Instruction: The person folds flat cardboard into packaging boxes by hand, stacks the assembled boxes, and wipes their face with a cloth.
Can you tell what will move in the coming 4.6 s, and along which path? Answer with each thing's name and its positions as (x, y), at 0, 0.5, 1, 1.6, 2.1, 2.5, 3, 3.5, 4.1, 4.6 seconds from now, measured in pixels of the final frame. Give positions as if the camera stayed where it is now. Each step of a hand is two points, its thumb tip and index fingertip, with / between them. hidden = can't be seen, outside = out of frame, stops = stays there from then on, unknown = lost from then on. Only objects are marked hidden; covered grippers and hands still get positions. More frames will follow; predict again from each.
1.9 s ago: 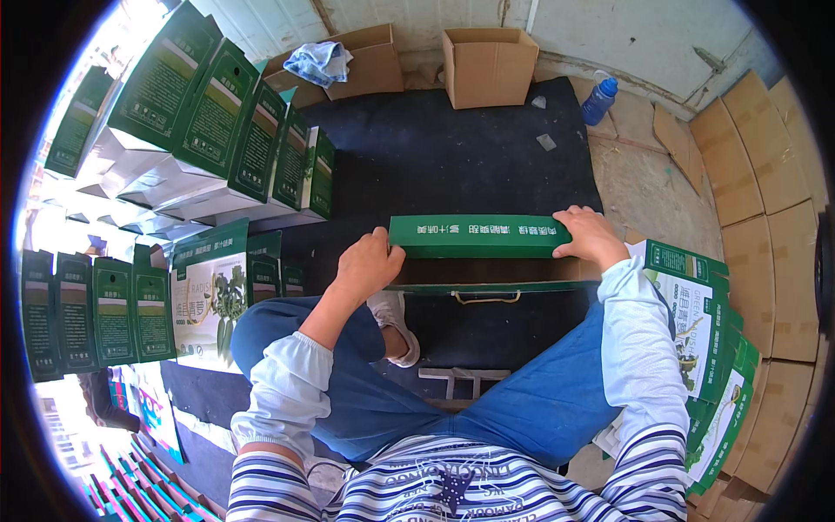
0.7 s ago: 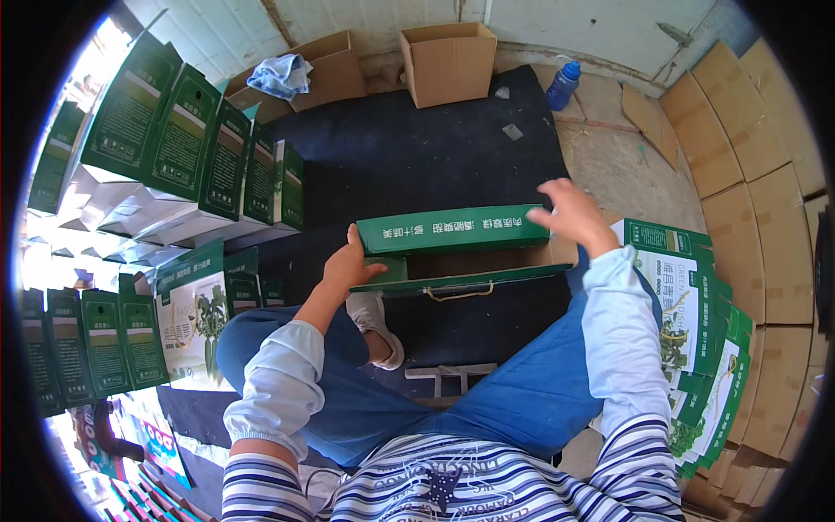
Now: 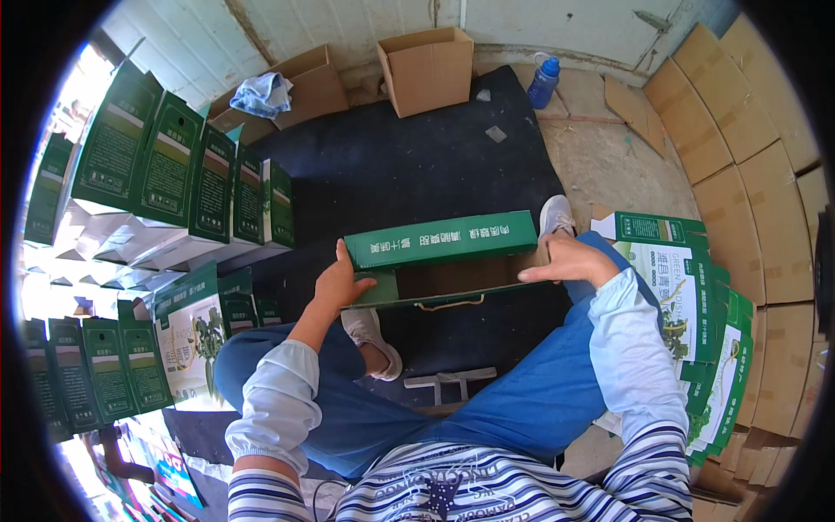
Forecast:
green and white radish gift box: (446, 261) (444, 260) (440, 260) (437, 191) (91, 316) (194, 355) (178, 358) (176, 337) (170, 350) (170, 350)
left hand: (372, 282)/(335, 237) (371, 280)/(334, 234) (353, 273)/(325, 240) (345, 215)/(323, 177) unknown
right hand: (524, 273)/(542, 257) (522, 261)/(544, 252) (532, 245)/(537, 250) (525, 225)/(526, 202) (229, 234)/(241, 205) (238, 343)/(260, 348) (247, 356)/(244, 333) (421, 395)/(398, 366) (655, 357)/(655, 352) (656, 335)/(647, 339)

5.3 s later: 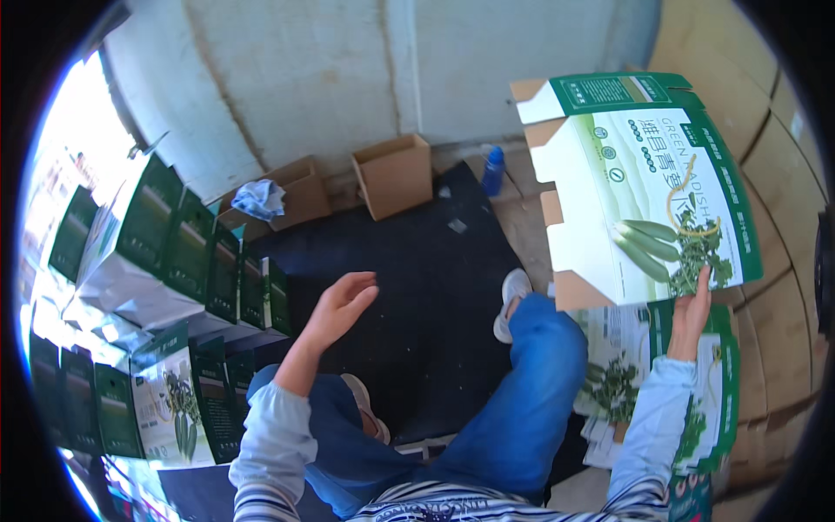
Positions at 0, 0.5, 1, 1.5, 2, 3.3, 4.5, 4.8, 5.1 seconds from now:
green and white radish gift box: (639, 193) (383, 281) (375, 312) (391, 311) (407, 297) (409, 285) (399, 282) (408, 286) (412, 289)
left hand: (375, 288)/(375, 275) (280, 253)/(295, 244) (337, 280)/(346, 271) (341, 297)/(340, 258) (383, 289)/(369, 255) (414, 283)/(395, 261) (434, 367)/(422, 326) (445, 370)/(431, 328) (467, 371)/(448, 346)
right hand: (707, 264)/(699, 252) (508, 311)/(487, 305) (484, 324)/(480, 316) (429, 272)/(438, 269) (425, 243)/(437, 247) (430, 343)/(433, 314) (407, 209)/(401, 198) (435, 213)/(436, 208) (453, 216)/(456, 213)

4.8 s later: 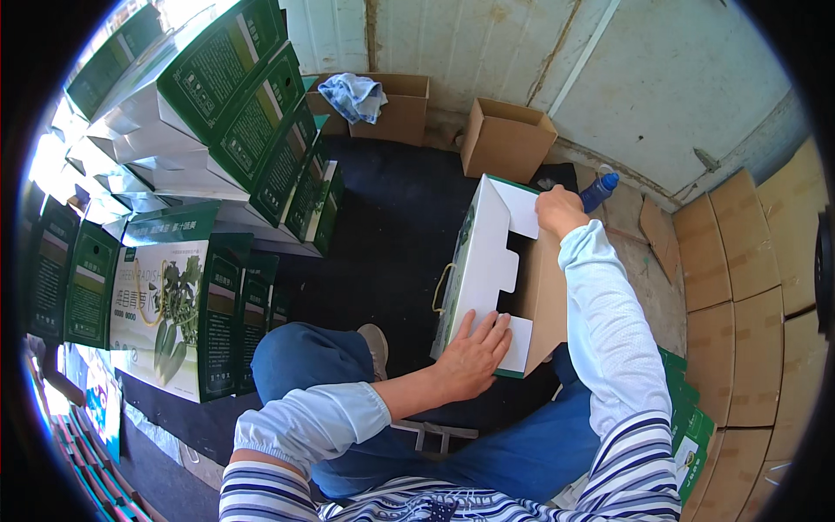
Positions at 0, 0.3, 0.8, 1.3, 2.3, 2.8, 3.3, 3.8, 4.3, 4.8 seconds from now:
green and white radish gift box: (502, 274) (509, 281) (513, 304) (507, 303) (502, 304) (490, 301) (530, 229) (494, 278) (496, 312) (499, 315)
left hand: (497, 374)/(504, 328) (520, 385)/(513, 352) (475, 348)/(468, 339) (448, 317)/(437, 306) (470, 337)/(469, 300) (392, 244)/(407, 275) (386, 217)/(413, 219) (392, 254)/(398, 259) (416, 269)/(400, 249) (415, 263)/(398, 270)
right hand: (548, 208)/(547, 202) (567, 221)/(567, 218) (598, 282)/(603, 303) (601, 305)/(588, 329) (538, 337)/(540, 310) (602, 270)/(574, 285) (647, 273)/(615, 261) (592, 291)/(574, 291) (592, 294)/(574, 296) (566, 287)/(578, 303)

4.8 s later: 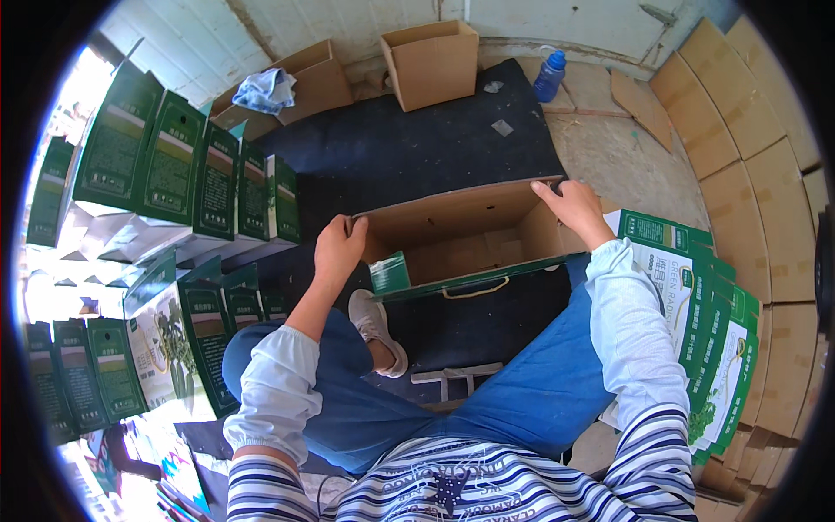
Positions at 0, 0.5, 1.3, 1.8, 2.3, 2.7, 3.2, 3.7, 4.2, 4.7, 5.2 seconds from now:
left hand: (363, 217)/(352, 229) (377, 214)/(366, 225) (395, 251)/(382, 245) (395, 255)/(387, 252) (383, 265)/(358, 271) (399, 262)/(390, 209) (403, 256)/(396, 209) (400, 251)/(392, 208) (398, 254)/(391, 209) (400, 254)/(393, 208) (388, 234)/(378, 210)
right hand: (537, 185)/(560, 199) (534, 219)/(539, 201) (542, 189)/(553, 177) (518, 243)/(533, 202) (515, 234)/(525, 197) (519, 244)/(522, 200) (520, 244)/(523, 209) (544, 207)/(554, 194) (566, 231)/(578, 232) (529, 253)/(535, 243) (526, 240)/(543, 238)

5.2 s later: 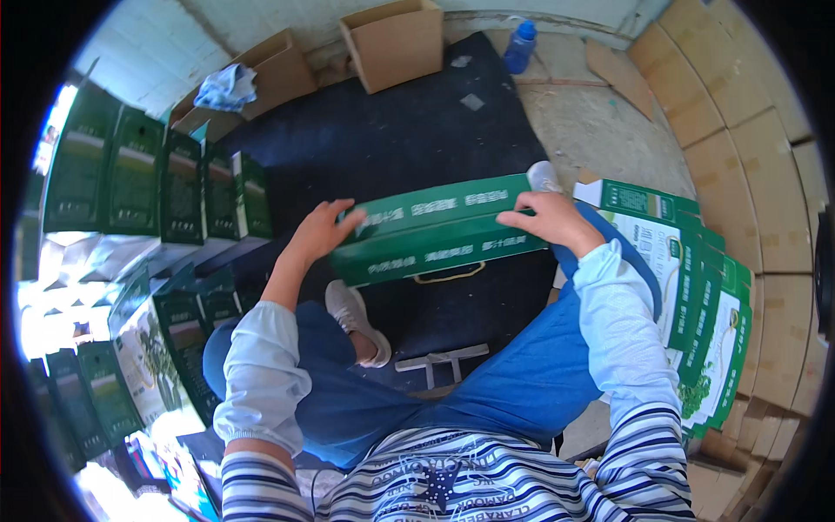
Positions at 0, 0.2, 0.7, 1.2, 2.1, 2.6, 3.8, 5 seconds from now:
green and white radish gift box: (441, 230) (445, 227) (439, 227) (440, 229) (442, 225) (451, 181) (131, 358) (134, 366)
left hand: (360, 220)/(350, 196) (404, 238)/(379, 189) (412, 271)/(404, 217) (412, 277)/(405, 225) (376, 280)/(342, 225) (361, 208)/(348, 182) (171, 376)/(135, 341) (394, 363)/(392, 323)
right hand: (505, 217)/(524, 213) (506, 209)/(529, 203) (514, 227)/(524, 202) (511, 225)/(517, 213) (538, 209)/(547, 208) (555, 178)/(554, 162) (242, 397)/(227, 372) (547, 492)/(542, 473)

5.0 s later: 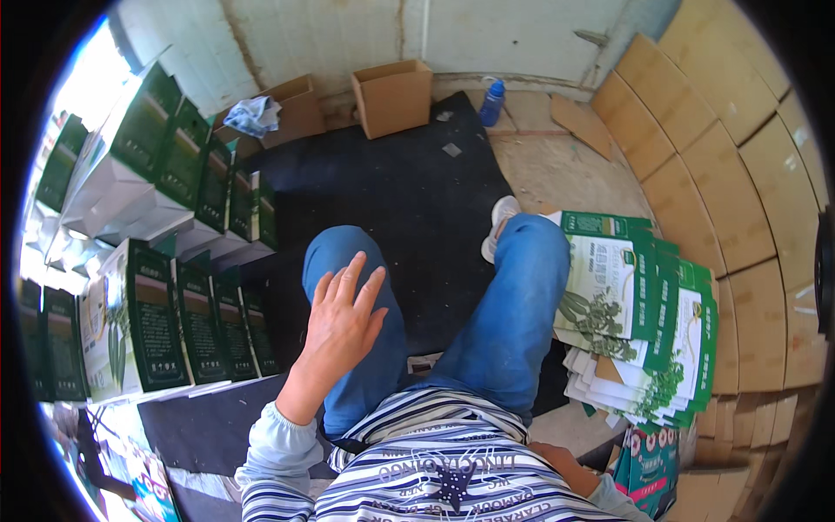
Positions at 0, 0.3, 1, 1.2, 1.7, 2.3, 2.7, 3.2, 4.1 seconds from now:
green and white radish gift box: (598, 277) (598, 277) (598, 277) (598, 277) (593, 276) (649, 232) (567, 122) (378, 186) (412, 206)
left hand: (381, 310)/(383, 268) (405, 300)/(406, 264) (323, 318)/(316, 290) (332, 300)/(326, 269) (324, 271)/(315, 242) (281, 284)/(270, 261) (346, 157)/(363, 157) (302, 144)/(316, 139) (365, 197)/(346, 167)
right hand: (528, 471)/(521, 452) (522, 473)/(517, 451) (525, 465)/(523, 452) (569, 379)/(567, 373) (609, 327)/(601, 335) (687, 280)/(679, 276) (674, 220)/(658, 199) (479, 289)/(485, 284) (431, 159)/(437, 158)

